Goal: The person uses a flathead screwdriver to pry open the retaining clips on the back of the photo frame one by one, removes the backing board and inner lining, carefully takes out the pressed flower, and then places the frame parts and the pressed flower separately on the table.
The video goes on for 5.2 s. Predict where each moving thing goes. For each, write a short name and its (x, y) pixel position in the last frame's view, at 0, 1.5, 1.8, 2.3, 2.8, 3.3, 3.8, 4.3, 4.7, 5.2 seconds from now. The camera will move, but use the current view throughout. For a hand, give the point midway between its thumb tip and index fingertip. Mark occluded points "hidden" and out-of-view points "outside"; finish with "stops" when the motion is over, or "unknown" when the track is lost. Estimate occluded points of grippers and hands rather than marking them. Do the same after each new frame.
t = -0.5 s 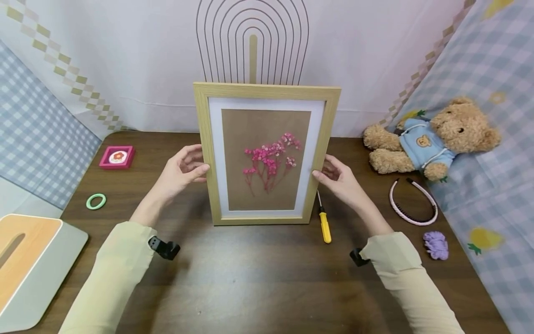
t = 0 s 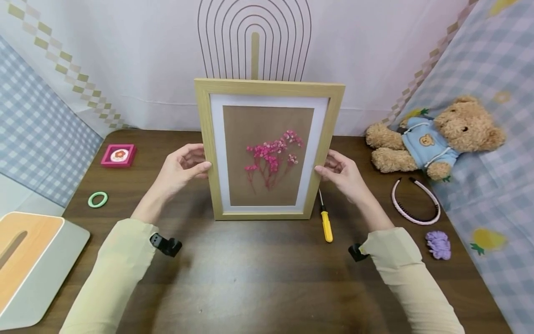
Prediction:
wooden photo frame: (266, 155) (267, 179) (264, 192) stops
left hand: (212, 157) (215, 165) (217, 176) (221, 178) (225, 179) (226, 184) (226, 186) (235, 165) (238, 173) (234, 176)

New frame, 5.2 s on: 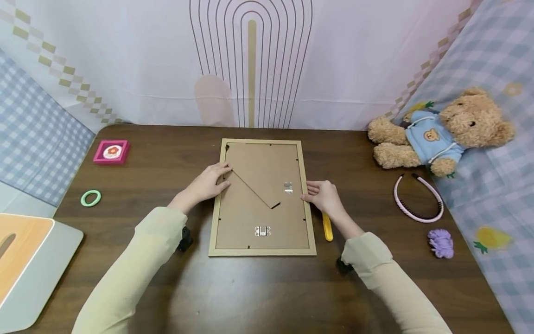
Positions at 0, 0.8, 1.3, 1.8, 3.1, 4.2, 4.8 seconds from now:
yellow-handled flathead screwdriver: (327, 219) (327, 219) (326, 217) (331, 199) (264, 204) (248, 211) (247, 213)
left hand: (232, 174) (221, 183) (221, 184) (221, 184) (221, 202) stops
right hand: (305, 189) (321, 192) (328, 218) (331, 200) (270, 204) (253, 211) (251, 213)

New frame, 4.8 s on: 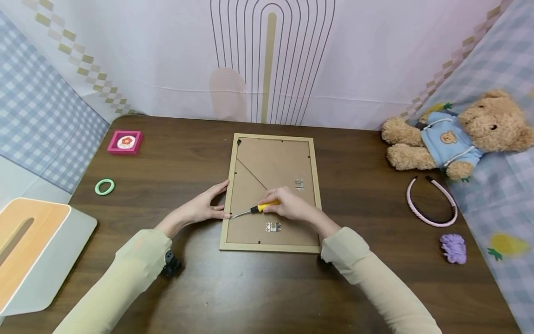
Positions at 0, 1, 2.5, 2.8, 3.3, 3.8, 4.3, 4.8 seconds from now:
yellow-handled flathead screwdriver: (259, 209) (259, 208) (257, 204) (246, 198) (252, 199) (257, 200) stops
right hand: (262, 208) (262, 211) (258, 208) (251, 203) (250, 203) (256, 199) (250, 199) (249, 200)

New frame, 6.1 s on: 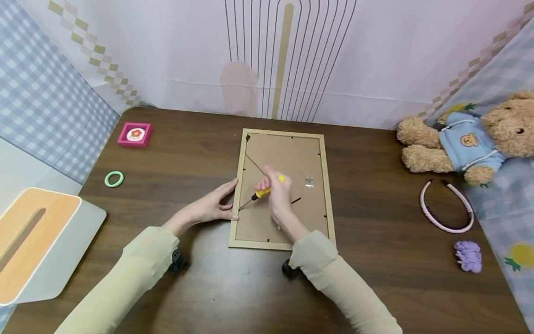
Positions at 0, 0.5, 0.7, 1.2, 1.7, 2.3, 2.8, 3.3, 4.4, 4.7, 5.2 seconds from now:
yellow-handled flathead screwdriver: (261, 193) (261, 193) (263, 196) (264, 198) (250, 194) (261, 201) hidden hidden (271, 167) stops
right hand: (267, 177) (257, 196) (263, 200) (265, 204) (251, 202) (264, 207) (230, 202) unknown

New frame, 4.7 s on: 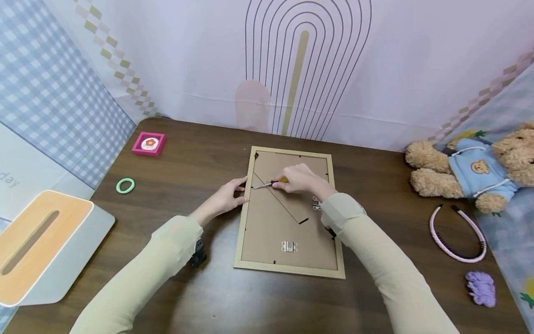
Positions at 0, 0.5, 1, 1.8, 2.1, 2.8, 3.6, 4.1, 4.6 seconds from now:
yellow-handled flathead screwdriver: (279, 181) (278, 179) (278, 178) (278, 179) (279, 178) (272, 182) (270, 184) (269, 171) (264, 172)
right hand: (274, 183) (273, 182) (273, 181) (273, 181) (273, 182) (273, 185) (272, 183) (263, 180) (268, 177)

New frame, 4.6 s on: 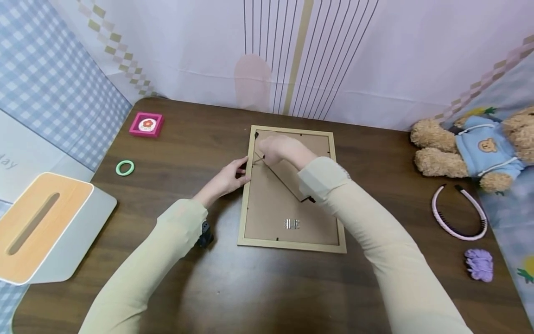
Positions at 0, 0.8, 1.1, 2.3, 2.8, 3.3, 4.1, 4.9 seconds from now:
wooden photo frame: (292, 185) (292, 185) (292, 185) (292, 185) (295, 192) (295, 219) (298, 204) (301, 206)
yellow-handled flathead screwdriver: (265, 155) (274, 156) (268, 154) hidden (323, 151) (341, 162) (309, 180) (272, 181)
left hand: (251, 166) (251, 167) (251, 168) (250, 171) (250, 176) (257, 161) (241, 198) (244, 185)
right hand: (269, 160) (275, 162) (274, 157) (245, 145) (318, 153) (338, 166) (303, 182) (268, 183)

